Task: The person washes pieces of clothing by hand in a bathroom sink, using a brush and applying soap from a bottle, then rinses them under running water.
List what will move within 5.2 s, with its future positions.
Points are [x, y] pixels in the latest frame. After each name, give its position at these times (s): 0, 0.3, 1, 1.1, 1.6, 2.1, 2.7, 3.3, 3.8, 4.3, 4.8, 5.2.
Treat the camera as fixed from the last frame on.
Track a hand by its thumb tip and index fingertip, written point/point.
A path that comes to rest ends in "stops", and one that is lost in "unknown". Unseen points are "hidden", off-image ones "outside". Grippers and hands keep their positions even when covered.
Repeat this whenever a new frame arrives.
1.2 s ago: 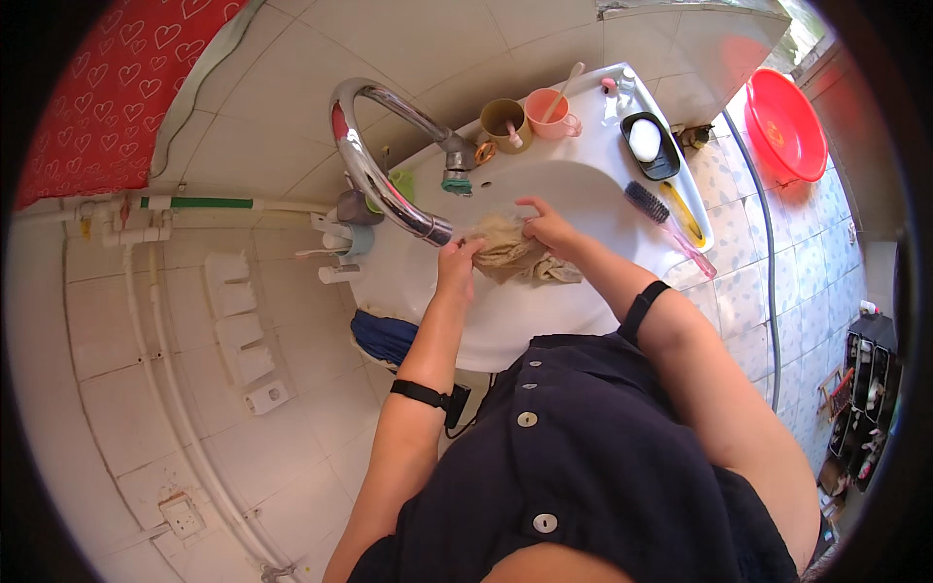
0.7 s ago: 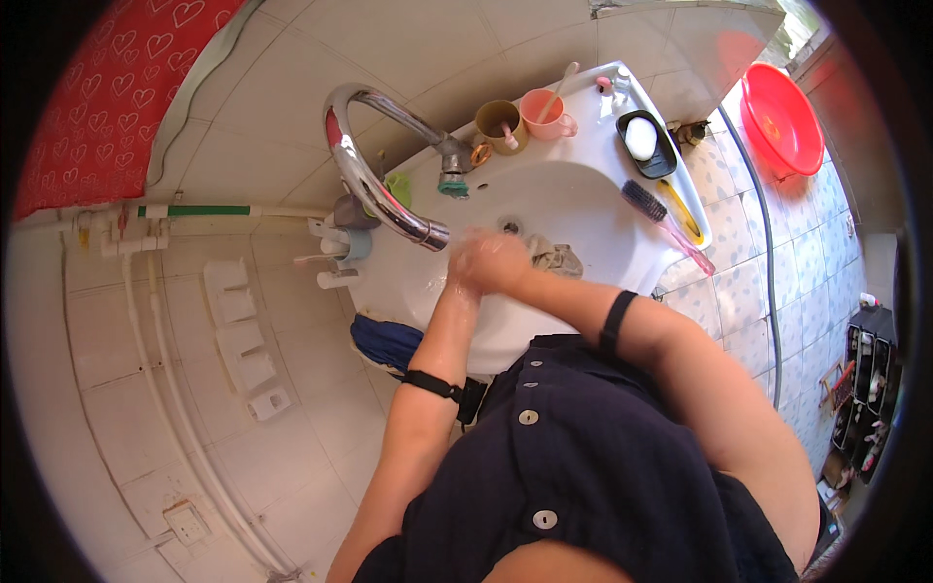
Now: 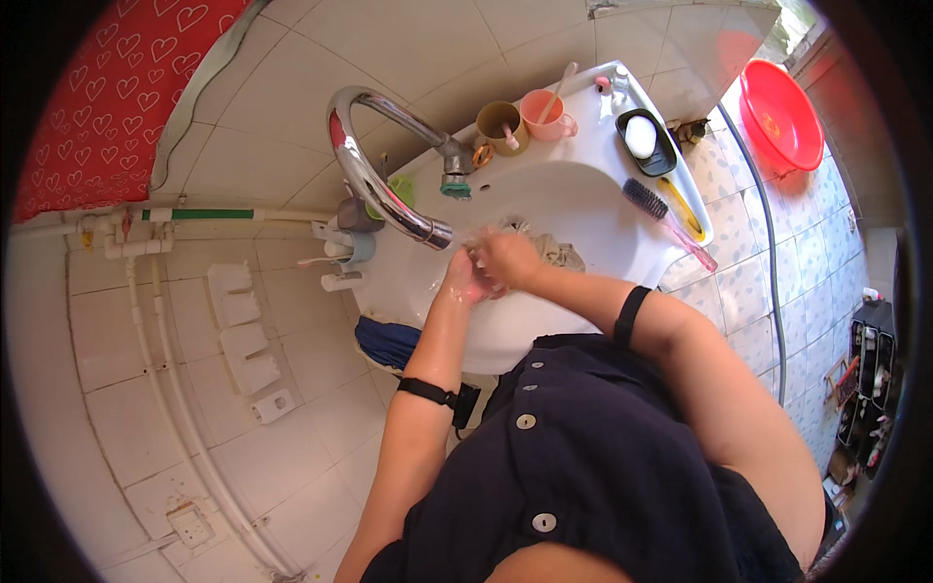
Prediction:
beige cloth: [536, 257] [539, 257] [518, 262] [535, 261] [493, 251] [512, 264] [507, 269] [507, 261] [499, 273] [495, 273] [531, 264] [525, 262]
left hand: [478, 240]/[489, 243] [482, 239]/[506, 241] [478, 242]/[497, 236] [480, 239]/[495, 230] [462, 233]/[465, 222] [461, 246]/[489, 238] [478, 243]/[497, 242] [483, 259]/[503, 254] [476, 252]/[495, 248] [469, 252]/[489, 251] [508, 255]/[532, 250] [543, 287]/[518, 264]
right hand: [481, 252]/[486, 245] [466, 262]/[478, 257] [446, 306]/[457, 299] [474, 259]/[485, 251] [497, 237]/[491, 234] [450, 293]/[444, 277] [487, 231]/[497, 229] [467, 308]/[457, 290] [500, 239]/[497, 233] [497, 179]/[486, 172] [530, 201]/[510, 216] [494, 238]/[503, 211]

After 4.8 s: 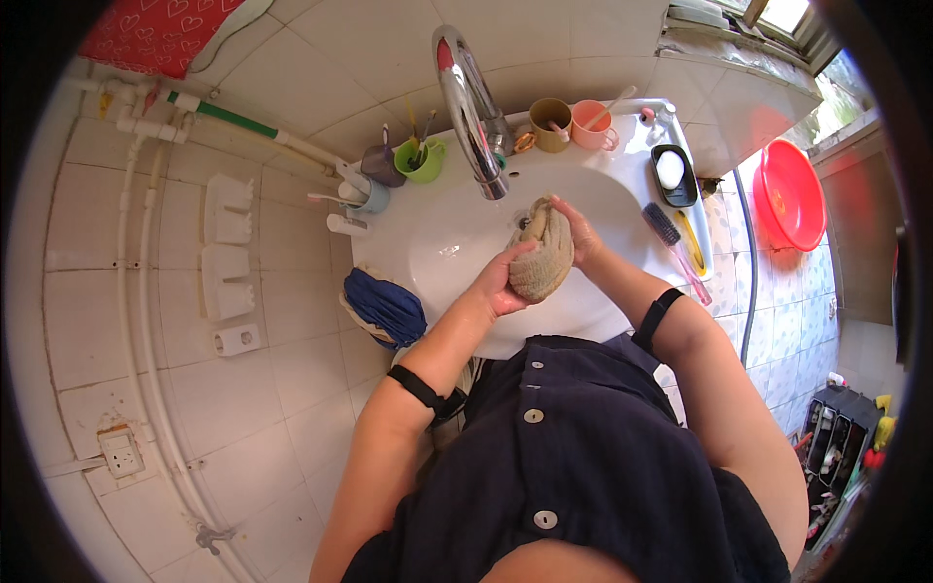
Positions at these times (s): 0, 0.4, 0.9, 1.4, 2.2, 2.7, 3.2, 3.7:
beige cloth: [541, 255] [531, 254] [524, 250] [534, 249] [543, 254] [545, 272] [544, 285] [542, 295]
left hand: [526, 239]/[547, 241] [545, 281]/[523, 254] [503, 250]/[544, 257] [556, 264]/[549, 253] [522, 229]/[506, 225] [578, 340]/[583, 332] [580, 315]/[593, 316] [552, 353]/[562, 356]
right hand: [552, 196]/[528, 207] [507, 224]/[520, 201] [561, 188]/[525, 197] [513, 211]/[519, 195] [587, 225]/[584, 228] [500, 254]/[511, 263] [513, 265]/[527, 267] [522, 272]/[529, 282]

